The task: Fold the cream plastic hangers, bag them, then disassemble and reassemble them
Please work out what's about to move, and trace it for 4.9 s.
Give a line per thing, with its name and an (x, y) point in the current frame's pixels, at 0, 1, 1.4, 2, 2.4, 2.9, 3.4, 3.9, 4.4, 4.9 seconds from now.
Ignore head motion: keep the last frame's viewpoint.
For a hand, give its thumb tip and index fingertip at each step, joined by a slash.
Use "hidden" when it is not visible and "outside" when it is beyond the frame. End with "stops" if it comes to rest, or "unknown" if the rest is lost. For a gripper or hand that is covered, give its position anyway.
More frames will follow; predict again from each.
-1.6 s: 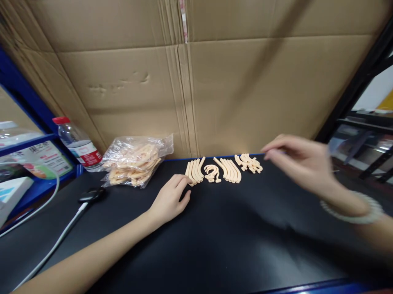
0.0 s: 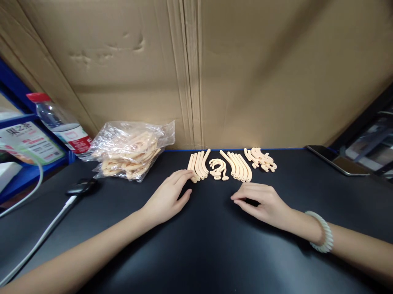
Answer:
cream hanger arm: (191, 163) (187, 170) (198, 175) (198, 184) (194, 186) (191, 193) (194, 206) (195, 206) (197, 200) (196, 189)
cream hanger hook: (220, 164) (220, 164) (220, 164) (219, 163) (216, 180) (236, 194) (228, 186) (227, 185) (228, 186) (228, 182)
left hand: (189, 189)/(197, 176) (185, 186)/(197, 190) (196, 192)/(202, 197) (205, 198)/(194, 192) (209, 199)/(202, 190) (209, 201)/(204, 200) (211, 209)/(212, 214) (212, 210)/(213, 214) (214, 211)/(212, 214) (216, 203)/(206, 191)
right hand: (239, 200)/(233, 203) (237, 192)/(234, 194) (222, 180)/(215, 173) (225, 166)/(220, 164) (226, 192)/(220, 188) (222, 202)/(225, 197) (220, 204)/(222, 205) (218, 206)/(224, 205) (218, 206)/(224, 204) (217, 202)/(220, 204)

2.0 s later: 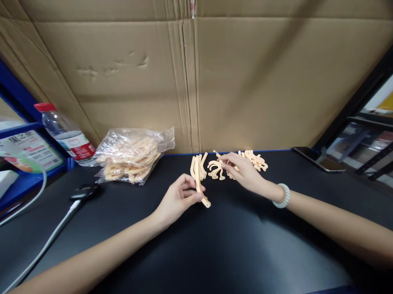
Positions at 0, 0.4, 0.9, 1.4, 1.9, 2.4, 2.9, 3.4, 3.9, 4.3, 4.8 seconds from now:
cream hanger arm: (198, 184) (195, 185) (193, 191) (196, 203) (197, 203) (198, 197) (197, 188) (192, 184) stops
cream hanger hook: (217, 164) (215, 179) (232, 190) (225, 183) (224, 183) (225, 183) (225, 180) (219, 178) (218, 177) (217, 176) (215, 179)
cream hanger arm: (226, 163) (226, 163) (226, 163) (226, 163) (226, 163) (226, 163) (226, 163) (226, 163) (227, 163) (227, 157) (230, 172)
left hand: (205, 194)/(196, 190) (209, 195)/(202, 188) (209, 197)/(205, 197) (211, 204)/(213, 207) (212, 204)/(213, 208) (214, 205)/(212, 208) (216, 199)/(206, 189) (215, 197)/(204, 192) stops
right hand: (222, 166)/(217, 165) (224, 188)/(218, 186) (221, 197)/(223, 193) (219, 199)/(220, 200) (217, 201)/(222, 200) (217, 200)/(223, 199) (216, 197)/(219, 199) (231, 176)/(227, 173) (233, 168)/(229, 170) (243, 164)/(242, 159) (222, 192)/(221, 185)

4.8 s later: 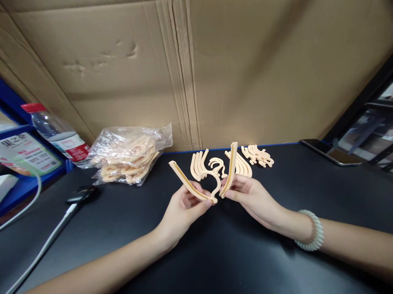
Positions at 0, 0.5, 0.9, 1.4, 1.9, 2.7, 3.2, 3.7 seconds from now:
cream hanger arm: (189, 186) (193, 188) (190, 189) (186, 188) (204, 201) (201, 195) stops
cream hanger hook: (216, 179) (215, 184) (217, 177) (218, 176) (236, 181) (227, 174) stops
cream hanger arm: (232, 171) (230, 180) (228, 181) (239, 185) (256, 197) (246, 192) stops
left hand: (215, 201)/(202, 194) (217, 207)/(204, 198) (217, 204)/(202, 197) (214, 201)/(200, 195) (200, 200)/(195, 197) (193, 195)/(191, 198) (193, 195)/(196, 193) (192, 194)/(196, 194)
right hand: (224, 194)/(223, 185) (221, 202)/(219, 195) (220, 204)/(220, 198) (222, 202)/(230, 194) (264, 204)/(262, 197) (254, 195)/(250, 191) (320, 151)/(339, 156) (324, 150)/(343, 146)

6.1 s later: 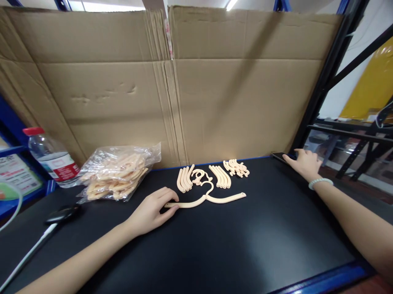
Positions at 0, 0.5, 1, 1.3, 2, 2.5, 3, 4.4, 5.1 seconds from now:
cream hanger arm: (179, 180) (179, 180) (179, 180) (177, 183) (189, 194) (185, 197) (181, 206) (175, 199) (173, 200)
cream hanger hook: (200, 172) (200, 172) (200, 172) (196, 174) (203, 193) (215, 187) (211, 185) (201, 191) (200, 191)
left hand: (176, 204)/(178, 205) (172, 193)/(177, 194) (172, 192)/(182, 188) (174, 193)/(181, 193) (189, 202)/(194, 203) (196, 209)/(176, 202) (194, 212)/(189, 212) (198, 211)/(199, 211) (199, 213)/(196, 210)
right hand: (285, 154)/(294, 152) (224, 169)/(220, 169) (199, 181)/(197, 182) (196, 179)/(196, 181) (211, 190)/(205, 194) (205, 204)/(210, 193) (205, 204)/(206, 207) (215, 187)/(214, 189) (216, 180)/(219, 166)

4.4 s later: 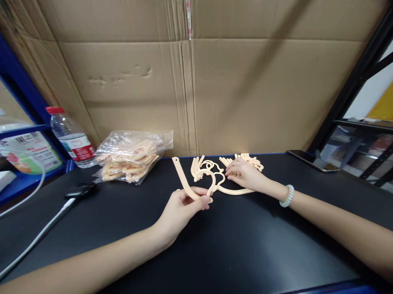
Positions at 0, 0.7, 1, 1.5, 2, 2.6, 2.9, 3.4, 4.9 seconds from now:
cream hanger arm: (186, 185) (184, 185) (181, 192) (182, 196) (184, 195) (177, 178) (193, 192) (197, 193) (197, 192)
cream hanger hook: (213, 179) (212, 178) (207, 183) (206, 191) (208, 182) (201, 158) (220, 170) (219, 176) (219, 175)
cream hanger arm: (227, 165) (230, 160) (227, 167) (226, 179) (224, 182) (229, 181) (239, 189) stops
left hand: (212, 197)/(212, 197) (213, 199)/(209, 196) (212, 201)/(208, 197) (216, 208)/(213, 205) (215, 205)/(210, 203) (196, 183)/(187, 182) (189, 192)/(187, 189) (191, 196)/(192, 198) (188, 183)/(189, 179)
right hand: (227, 177)/(225, 179) (232, 167)/(234, 154) (221, 188)/(220, 179) (215, 198)/(211, 192) (215, 206)/(219, 202) (242, 181)/(244, 177) (250, 189)/(252, 186) (252, 197)/(252, 194) unknown

